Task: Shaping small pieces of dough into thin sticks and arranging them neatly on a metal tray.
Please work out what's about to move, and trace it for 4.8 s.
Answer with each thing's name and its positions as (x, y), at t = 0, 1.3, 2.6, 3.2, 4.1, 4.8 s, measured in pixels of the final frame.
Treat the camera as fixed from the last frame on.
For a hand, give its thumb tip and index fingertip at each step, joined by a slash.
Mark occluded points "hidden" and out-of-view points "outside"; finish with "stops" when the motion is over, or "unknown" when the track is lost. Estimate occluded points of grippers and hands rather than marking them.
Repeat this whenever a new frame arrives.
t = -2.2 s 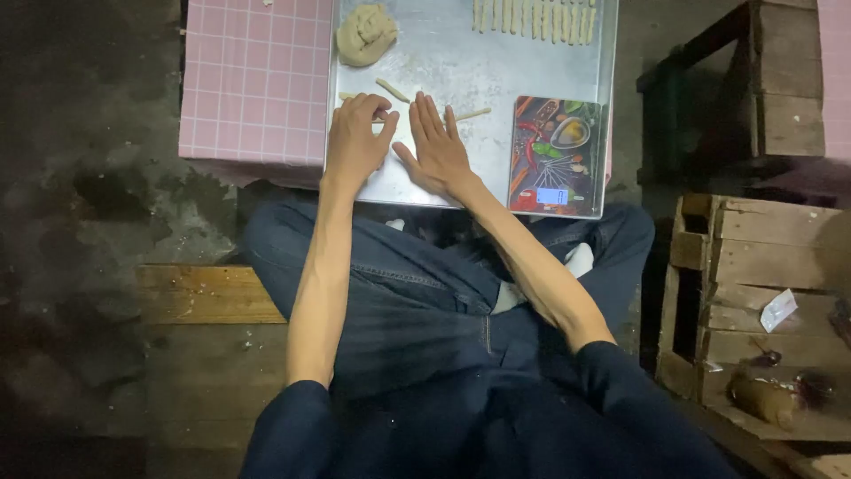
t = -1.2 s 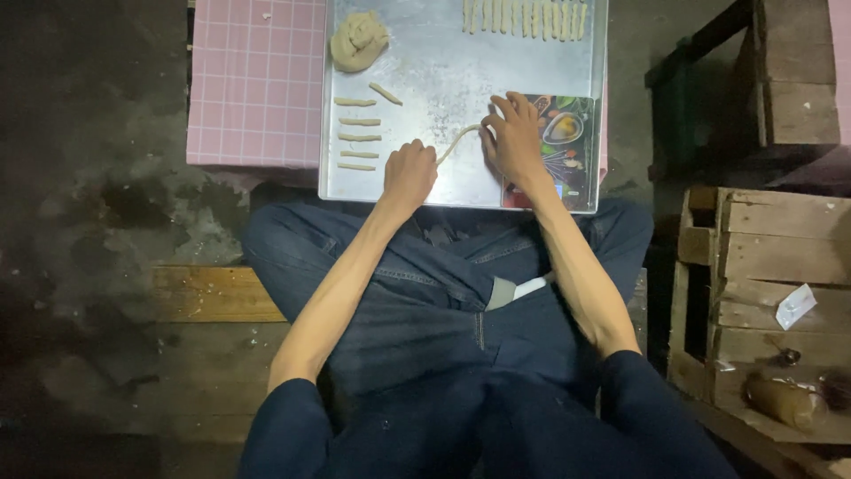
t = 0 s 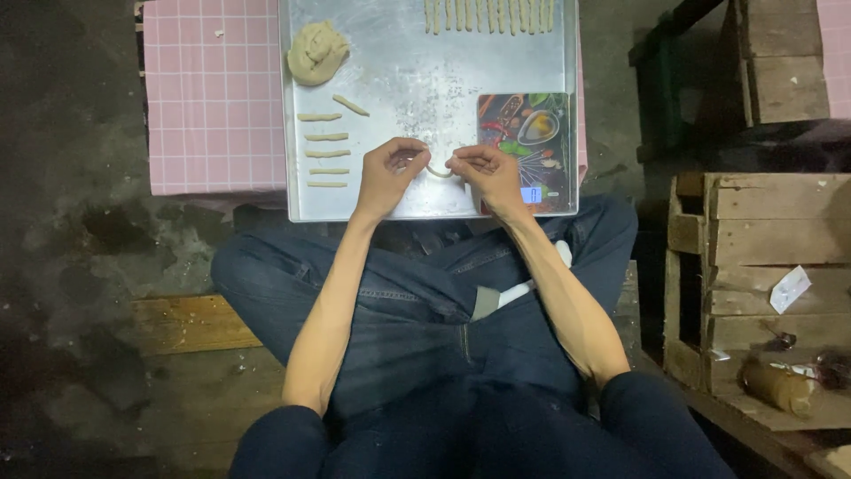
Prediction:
left hand: (429, 155)/(425, 146) (443, 183)/(437, 155) (438, 161)/(435, 157) stops

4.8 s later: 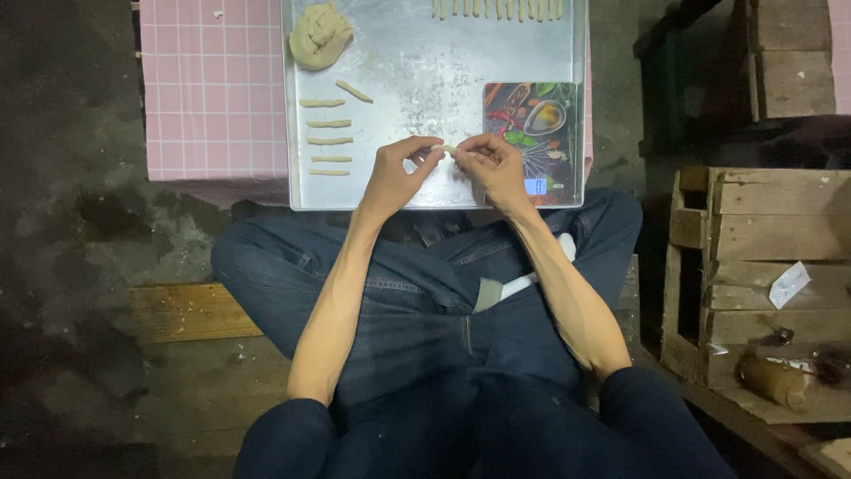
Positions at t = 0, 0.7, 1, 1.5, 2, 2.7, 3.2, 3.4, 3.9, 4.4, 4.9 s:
long thin dough strand: (445, 149) (447, 151) (452, 154) (442, 152) (447, 153) (441, 157) (439, 156) (440, 155) (434, 154) (429, 154) (423, 153)
left hand: (443, 152)/(444, 144) (446, 154)/(447, 143) (448, 155)/(451, 145) (443, 157)/(445, 143) (439, 154)/(439, 141) (437, 165)/(438, 154) (439, 160)/(437, 157) (438, 159)/(437, 158) (443, 164)/(437, 157) (429, 149)/(431, 154) (410, 160)/(412, 141)
right hand: (455, 152)/(459, 144) (454, 153)/(457, 146) (451, 158)/(459, 141) (449, 154)/(450, 144) (444, 163)/(445, 144) (445, 161)/(446, 154) (442, 159)/(442, 158) (441, 161)/(446, 163) (450, 100)/(453, 99) (335, 32)/(340, 38) (400, 90)/(397, 81)

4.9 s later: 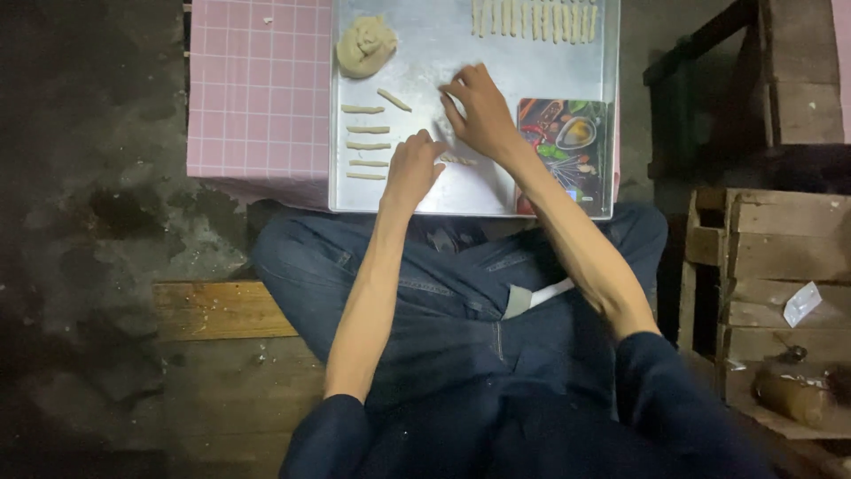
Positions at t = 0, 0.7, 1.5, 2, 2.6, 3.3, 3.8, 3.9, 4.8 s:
long thin dough strand: (453, 160) (456, 141) (458, 29) (460, 28) (464, 26) stops
small dough stick: (394, 100) (394, 100) (394, 100) (394, 100) (394, 100) (394, 100) (398, 103) (397, 105) (581, 166)
left hand: (441, 166)/(444, 147) (451, 128)/(453, 123) (451, 6)/(452, 9) unknown
right hand: (442, 97)/(439, 89) (562, 165)/(561, 165) (566, 161)/(560, 155) (560, 160)/(557, 158) (557, 165)/(553, 160) (545, 164)/(540, 157) (400, 110)/(405, 110) (396, 105)/(402, 105) (656, 164)/(666, 158)

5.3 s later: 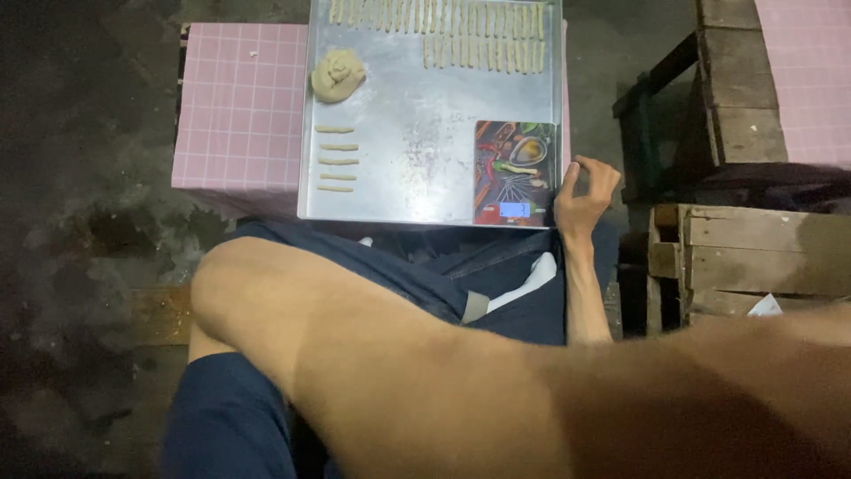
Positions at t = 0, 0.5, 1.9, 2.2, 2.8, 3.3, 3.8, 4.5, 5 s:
small dough stick: (516, 169) (516, 169) (519, 164) (509, 163) (429, 164) (421, 148) (424, 152) (428, 159) (421, 129)
left hand: (602, 222)/(637, 161) (412, 173)/(422, 142) (352, 131)/(343, 122) (353, 131)/(349, 124) (355, 131)/(353, 125) (354, 127)/(352, 121) (353, 126)/(350, 120) (369, 146)/(368, 139) (344, 132)/(340, 123)
right hand: (576, 164)/(575, 160) (579, 166)/(577, 165) (523, 176)/(526, 164) (518, 174)/(521, 166) (437, 164)/(435, 159) (395, 167)/(419, 144) (385, 122)/(406, 89) (420, 200)/(431, 175) (383, 127)/(402, 99)

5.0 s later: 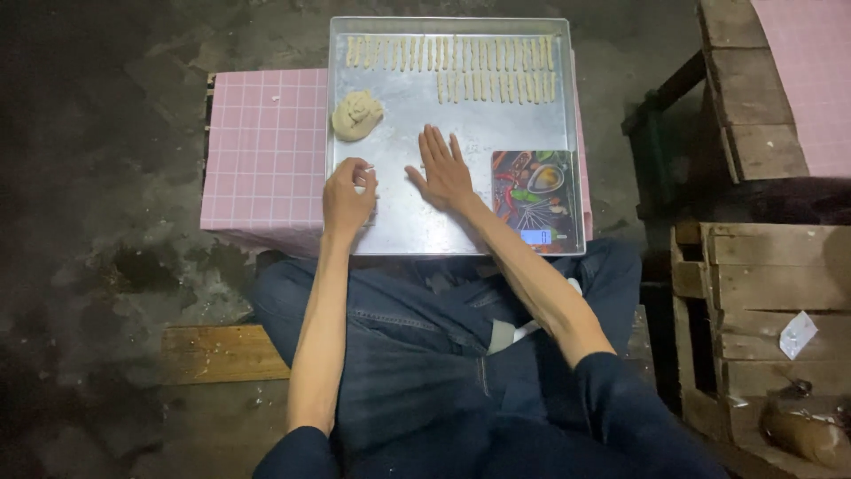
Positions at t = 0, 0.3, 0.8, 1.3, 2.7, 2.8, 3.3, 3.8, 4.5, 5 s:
small dough stick: (440, 166) (442, 171) hidden hidden (441, 160) (439, 171) (454, 196) (456, 193) (447, 183) (449, 189)
left hand: (367, 173)/(363, 165) (328, 188)/(321, 173) (331, 192)/(329, 177) (336, 166)/(324, 158) (396, 189)/(393, 183) (399, 191)/(396, 185) (450, 202)/(447, 197) (457, 195)/(451, 194) (480, 201)/(458, 172) (483, 215)/(461, 186)
right hand: (404, 165)/(420, 137) (406, 178)/(423, 146) (416, 211)/(431, 183) (398, 169)/(415, 139) (410, 160)/(430, 130) (415, 180)/(434, 149) (462, 198)/(461, 191) (458, 195)/(457, 190) (500, 180)/(498, 173) (497, 179)/(496, 172)

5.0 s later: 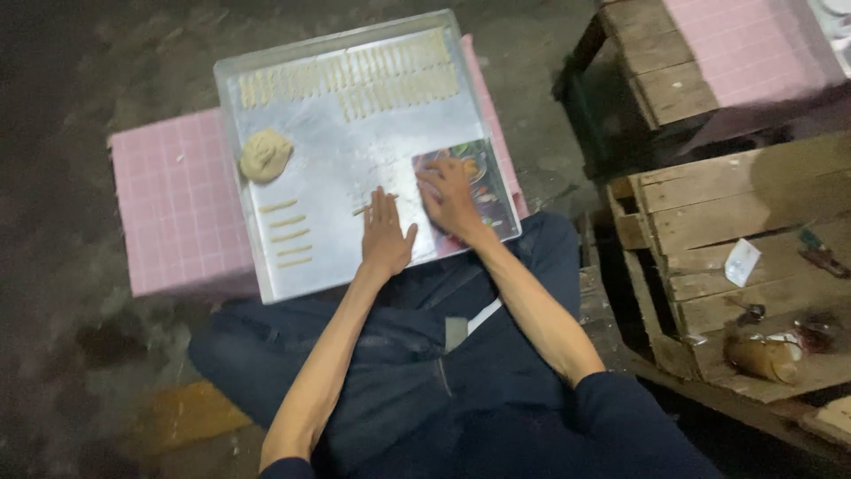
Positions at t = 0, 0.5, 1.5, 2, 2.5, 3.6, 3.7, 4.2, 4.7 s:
left hand: (415, 221)/(389, 197) (413, 225)/(377, 204) (399, 233)/(364, 212) (390, 207)/(354, 184) (422, 219)/(393, 192) (359, 212)/(357, 211) (358, 210)/(358, 208) (359, 195)/(357, 188) (370, 201)/(363, 187)
right hand: (418, 183)/(415, 177) (415, 186)/(413, 180) (412, 189)/(410, 184) (413, 190)/(412, 183) (411, 193)/(409, 185) (401, 195)/(403, 193) (400, 196)/(400, 194) (395, 193)/(397, 183) (382, 205)/(384, 188)

